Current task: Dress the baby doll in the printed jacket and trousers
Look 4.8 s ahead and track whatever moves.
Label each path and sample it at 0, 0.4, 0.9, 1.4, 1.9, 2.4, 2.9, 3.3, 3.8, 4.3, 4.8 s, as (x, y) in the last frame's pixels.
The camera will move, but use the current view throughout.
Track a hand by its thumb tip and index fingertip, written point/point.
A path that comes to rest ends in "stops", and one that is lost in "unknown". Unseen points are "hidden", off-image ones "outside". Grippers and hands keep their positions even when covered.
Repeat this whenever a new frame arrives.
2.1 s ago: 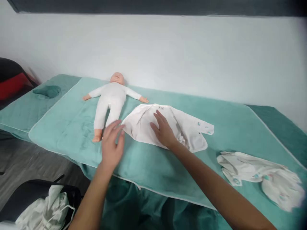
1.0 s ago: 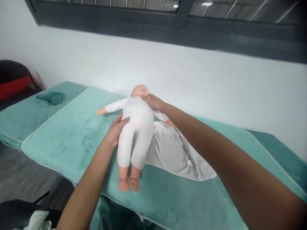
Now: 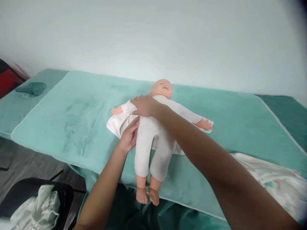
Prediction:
baby doll with white cloth body: (156, 125) (155, 120) (156, 122) (156, 124) (156, 125) (161, 119) (159, 119) (160, 127) (157, 118) (153, 118) (144, 118)
white printed baby jacket: (161, 128) (159, 126) (159, 123) (160, 123) (160, 122) (166, 123) (164, 123) (167, 125) (164, 123) (175, 123) (164, 126)
left hand: (141, 122)/(142, 116) (133, 117)/(133, 112) (116, 113)/(116, 113) (120, 114)/(120, 116) (138, 117)/(140, 116) (135, 110)/(135, 111) (150, 103)/(149, 105) (168, 129)/(172, 126) (148, 101)/(148, 105) (186, 108)/(189, 103) (167, 102)/(174, 103)
right hand: (133, 111)/(133, 105) (136, 106)/(135, 103) (139, 104)/(140, 104) (141, 105)/(142, 105) (147, 99)/(144, 98) (178, 109)/(182, 108) (171, 113)/(177, 103) (170, 113)/(175, 104) (170, 113)/(173, 103) (173, 120)/(169, 114) (184, 114)/(186, 117)

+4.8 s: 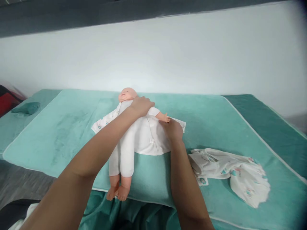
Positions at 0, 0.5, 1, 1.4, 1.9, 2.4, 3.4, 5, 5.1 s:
white printed baby jacket: (146, 132) (146, 130) (133, 125) (129, 128) stops
white printed baby trousers: (232, 170) (232, 170) (232, 170) (232, 170) (232, 170) (232, 170) (232, 170) hidden (133, 202)
left hand: (143, 110)/(149, 111) (152, 116)/(154, 109) (126, 105)/(128, 106) (111, 148)/(113, 146) (95, 129)/(97, 122) (89, 139)/(93, 130) outside (111, 214)/(129, 204) (107, 201)/(126, 190)
right hand: (161, 119)/(164, 122) (169, 116)/(162, 109) (155, 137)/(144, 126) (152, 129)/(147, 123) (146, 135)/(149, 140) (148, 144)/(150, 148) (153, 203)/(153, 208) unknown

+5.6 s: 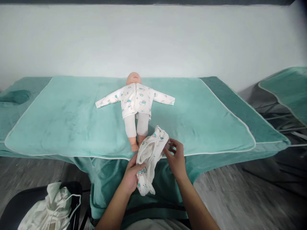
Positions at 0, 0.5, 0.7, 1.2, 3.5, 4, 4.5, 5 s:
baby doll with white cloth body: (136, 104) (136, 104) (136, 104) (136, 104) (136, 104) (136, 104) (135, 98) (138, 96)
white printed baby trousers: (150, 158) (140, 149) (132, 132) (126, 143) (145, 157) (145, 149) (140, 140) (142, 134)
left hand: (145, 165)/(144, 153) (132, 156)/(132, 149) (120, 136)/(120, 131) (131, 127)/(130, 101) (140, 154)/(143, 153) (143, 152)/(142, 143) (137, 137)/(139, 130) (147, 125)/(143, 127)
right hand: (163, 146)/(169, 140) (157, 139)/(162, 139) (153, 118)/(160, 118) (124, 118)/(131, 108) (147, 152)/(147, 150) (146, 143)/(146, 139) unknown

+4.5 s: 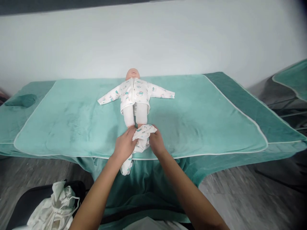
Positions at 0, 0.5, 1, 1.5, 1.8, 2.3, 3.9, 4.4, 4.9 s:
white printed baby trousers: (139, 141) (140, 135) (140, 127) (138, 121) (136, 124) (130, 127) (132, 126) (134, 123) (139, 132)
left hand: (137, 138)/(139, 131) (146, 126)/(142, 128) (142, 112)/(141, 112) (142, 105)/(141, 103) (132, 114)/(133, 113) (124, 114)/(125, 114) (125, 118)/(129, 118) (127, 121)/(131, 115) (132, 127)/(134, 126)

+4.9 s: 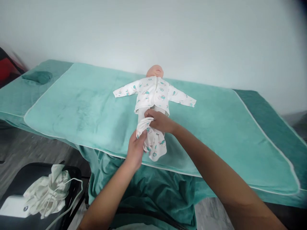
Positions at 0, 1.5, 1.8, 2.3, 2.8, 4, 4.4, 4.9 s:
white printed baby trousers: (152, 137) (144, 133) (145, 133) (145, 131) (144, 130) (145, 126) stops
left hand: (147, 131)/(148, 130) (137, 117)/(137, 119) (136, 119)/(133, 120) (137, 133)/(136, 136) (131, 116)/(130, 113) (136, 119)/(135, 120) (140, 138)/(139, 137) (137, 125)/(136, 127)
right hand: (148, 123)/(147, 121) (148, 127)/(148, 125) (147, 123)/(151, 124) (147, 119)/(153, 122) (150, 121)/(156, 123) (150, 115)/(152, 117) (151, 116)/(154, 118) (153, 116)/(157, 118)

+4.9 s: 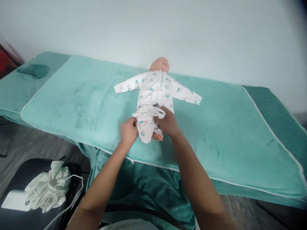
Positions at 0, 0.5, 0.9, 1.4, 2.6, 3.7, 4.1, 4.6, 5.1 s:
white printed baby trousers: (148, 122) (149, 121) (146, 121) (151, 125) (149, 128) (150, 115) (148, 117) (151, 111) (151, 114)
left hand: (137, 123)/(137, 125) (142, 127)/(143, 125) (134, 124)/(136, 122) (149, 105)/(148, 99) (139, 120)/(139, 119) (141, 91)/(137, 95) (144, 95)/(140, 95) (142, 82)/(140, 83) (144, 88)/(141, 92)
right hand: (155, 114)/(158, 116) (155, 105)/(154, 108) (152, 112)/(154, 112) (160, 105)/(161, 102) (164, 125)/(168, 124) (174, 95)/(177, 100) (166, 100)/(169, 103) (166, 84)/(172, 86) (168, 93)/(172, 95)

